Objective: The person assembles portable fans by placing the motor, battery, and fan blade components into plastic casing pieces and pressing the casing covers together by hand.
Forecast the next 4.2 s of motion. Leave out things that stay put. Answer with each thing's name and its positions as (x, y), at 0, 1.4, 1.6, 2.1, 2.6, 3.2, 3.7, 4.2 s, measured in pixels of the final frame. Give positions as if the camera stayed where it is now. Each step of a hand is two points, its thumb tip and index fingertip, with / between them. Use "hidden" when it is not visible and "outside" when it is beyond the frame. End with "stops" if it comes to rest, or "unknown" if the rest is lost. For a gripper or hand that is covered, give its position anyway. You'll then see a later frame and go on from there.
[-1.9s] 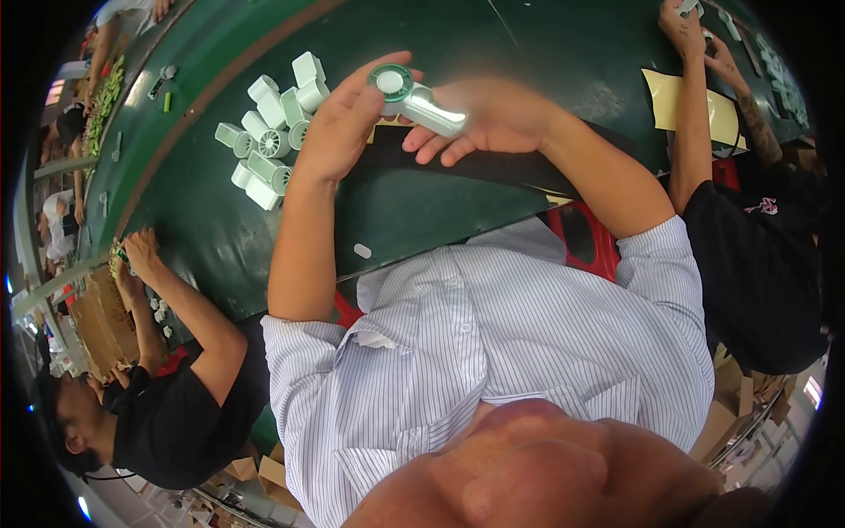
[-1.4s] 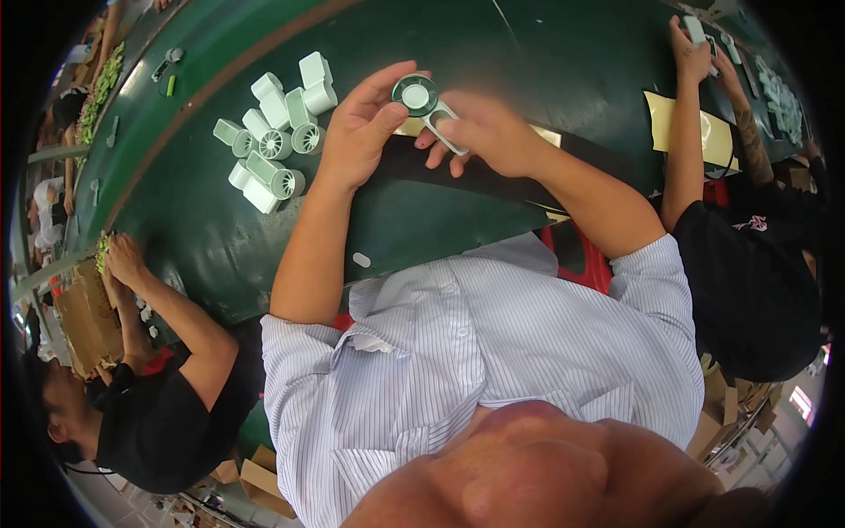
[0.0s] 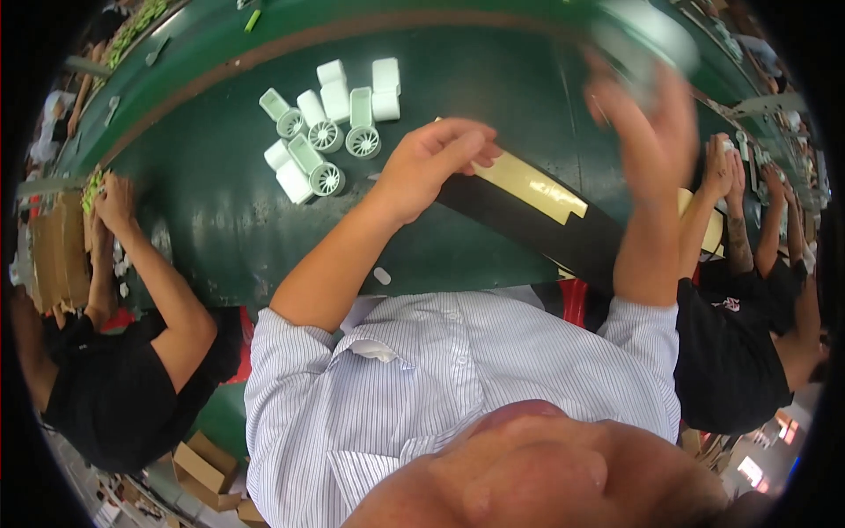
assembled mint handheld fan: (643, 40) outside outside outside outside outside (806, 228) outside
fan motor cover with wired green battery: hidden outside outside outside (397, 19) (454, 60) stops
left hand: (478, 135)/(496, 135) (492, 204)/(499, 183) (487, 208)/(495, 187) (497, 210)/(501, 190) (489, 209)/(497, 189) stops
right hand: (613, 91)/(610, 60) outside outside outside (411, 25)/(408, 30) outside unknown

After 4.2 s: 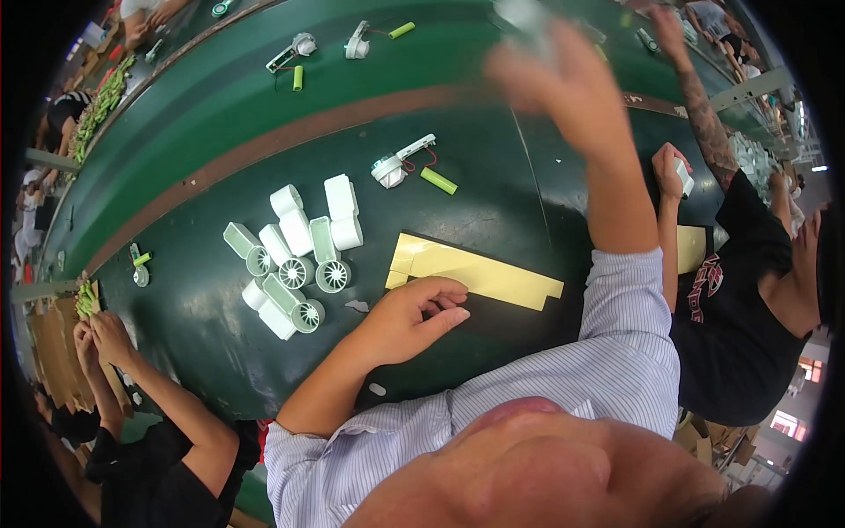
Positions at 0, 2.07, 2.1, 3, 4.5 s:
fan motor cover with wired green battery: (292, 51) (338, 18) (341, 18) (521, 238) (521, 238)
fan motor cover with wired green battery: (358, 41) hidden hidden (550, 139) (483, 366)
left hand: (461, 316)/(462, 295) (466, 314)/(465, 292) (466, 314)/(465, 292) (460, 293)/(456, 266) (444, 366)/(426, 323)
right hand: (497, 55)/(494, 46) (345, 36)/(350, 33) (347, 38)/(353, 33) (528, 184)/(517, 154) (464, 344)/(449, 344)

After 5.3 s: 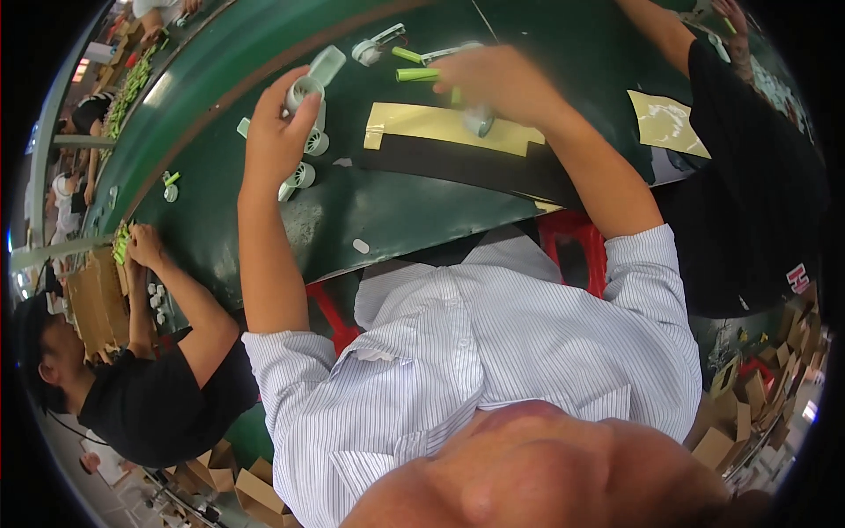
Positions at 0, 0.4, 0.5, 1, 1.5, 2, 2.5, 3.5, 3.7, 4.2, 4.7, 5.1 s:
fan motor cover with wired green battery: (478, 119) (471, 126) (474, 125) (470, 132) (443, 140) (417, 149) (388, 158) (447, 217) (448, 217) (454, 213) stops
mint fan casing with round grille: (314, 82) (390, 100) (391, 97) (394, 98) (375, 100) (376, 83) (351, 78) (445, 121) (445, 121) (448, 121) (458, 122) (455, 121)
left hand: (322, 100)/(316, 75) (381, 107)/(386, 85) (403, 107)/(388, 84) (402, 108)/(383, 80) (391, 103)/(371, 86) (390, 93)/(382, 67) (375, 105)/(355, 85) (445, 148)/(440, 138) (444, 150)/(441, 137) (448, 146)/(446, 137) stops
right hand: (446, 76)/(434, 72) (439, 88)/(431, 88) (439, 82)/(430, 80) (450, 86)/(447, 91) (411, 105)/(422, 94) (382, 95)/(387, 69) (366, 86)/(362, 68) (557, 132)/(554, 119) (470, 131)/(464, 124) (446, 124)/(441, 114) (457, 125)/(448, 117) (446, 131)/(442, 123)

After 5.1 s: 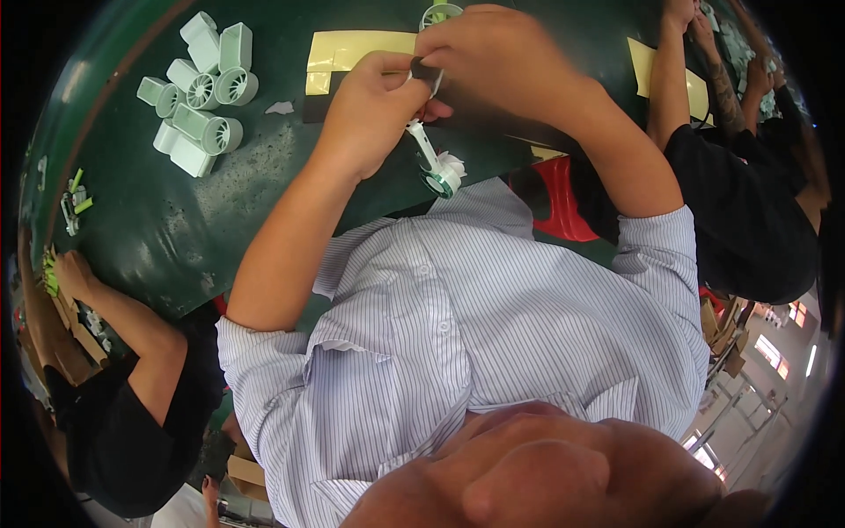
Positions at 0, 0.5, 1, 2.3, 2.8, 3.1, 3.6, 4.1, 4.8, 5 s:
fan motor cover with wired green battery: (436, 161) (431, 166) (436, 152) (444, 154) (459, 138) (457, 134) (459, 142) (430, 121) (409, 73) (414, 20)
mint fan casing with round grille: (433, 46) (431, 57) (428, 66) (420, 40) (418, 37) (415, 36) (420, 34) (375, 2) (280, 39) (300, 39)
small black foam pad: (425, 69) (432, 74) (432, 70) (414, 61) (411, 60) (407, 62) (417, 58) hidden hidden hidden
left hand: (429, 81)/(421, 65) (428, 84)/(428, 70) (424, 78)/(437, 61) (412, 69)/(417, 57) (409, 70)/(423, 58) (409, 65)/(425, 52) (420, 58)/(429, 52) (383, 27)/(380, 13) (315, 48)/(306, 18) (326, 51)/(316, 26)
right hand: (436, 60)/(429, 49) (455, 58)/(443, 53) (447, 50)/(457, 35) (423, 61)/(412, 2) (414, 56)/(403, 14) (421, 47)/(400, 12) (432, 46)/outside outside (437, 66)/(398, 52) (425, 36)/(403, 15)

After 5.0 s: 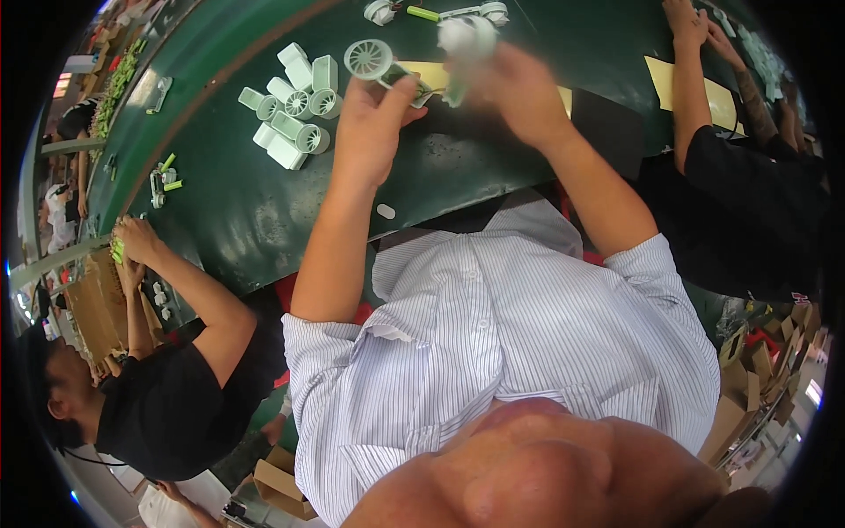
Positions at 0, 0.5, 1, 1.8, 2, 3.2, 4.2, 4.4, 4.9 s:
fan motor cover with wired green battery: (463, 55) (423, 30) (436, 29) (438, 27) (440, 25) (441, 16) (440, 19) (446, 20) (439, 43)
mint fan casing with round grille: (383, 67) (379, 67) (401, 81) (421, 87) (440, 87) (443, 89) (400, 52) (389, 68) (398, 92)
left hand: (403, 77)/(394, 59) (431, 84)/(359, 50) (444, 76)/(407, 35) (453, 91)/(420, 32) (454, 96)/(435, 32) (479, 81)/(435, 34) (443, 45)/(431, 40) (381, 51)/(400, 41) (411, 103)/(382, 63)
right hand: (471, 66)/(456, 52) (435, 33)/(419, 40) (458, 23)/(427, 35) (455, 19)/(430, 30) (456, 20)/(434, 32) (459, 31)/(439, 29) (449, 35)/(437, 36) (455, 32)/(438, 30) (457, 73)/(448, 42)

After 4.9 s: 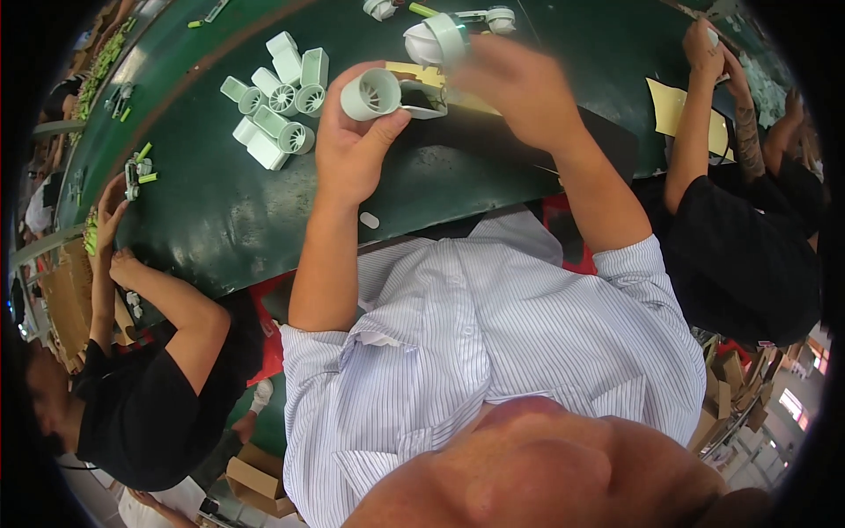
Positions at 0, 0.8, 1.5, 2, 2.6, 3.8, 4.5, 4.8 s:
fan motor cover with wired green battery: (440, 48) (427, 40) (412, 54) (398, 66) (407, 70) (406, 57) (384, 81) (386, 80)
mint fan casing with round grille: (389, 96) (377, 106) (383, 102) (362, 107) (367, 105) (367, 96) (354, 103) (363, 95)
left hand: (403, 110)/(375, 64) (431, 113)/(402, 74) (418, 107)/(419, 90) (396, 103)/(394, 75) (397, 123)/(393, 78) (401, 116)/(382, 77) (391, 118)/(383, 85) (399, 114)/(395, 84)
right hand: (457, 82)/(449, 47) (447, 70)/(429, 43) (440, 77)/(422, 51) (421, 97)/(413, 63) (431, 105)/(421, 68) (428, 90)/(419, 58) (417, 110)/(411, 73) (418, 108)/(414, 78)

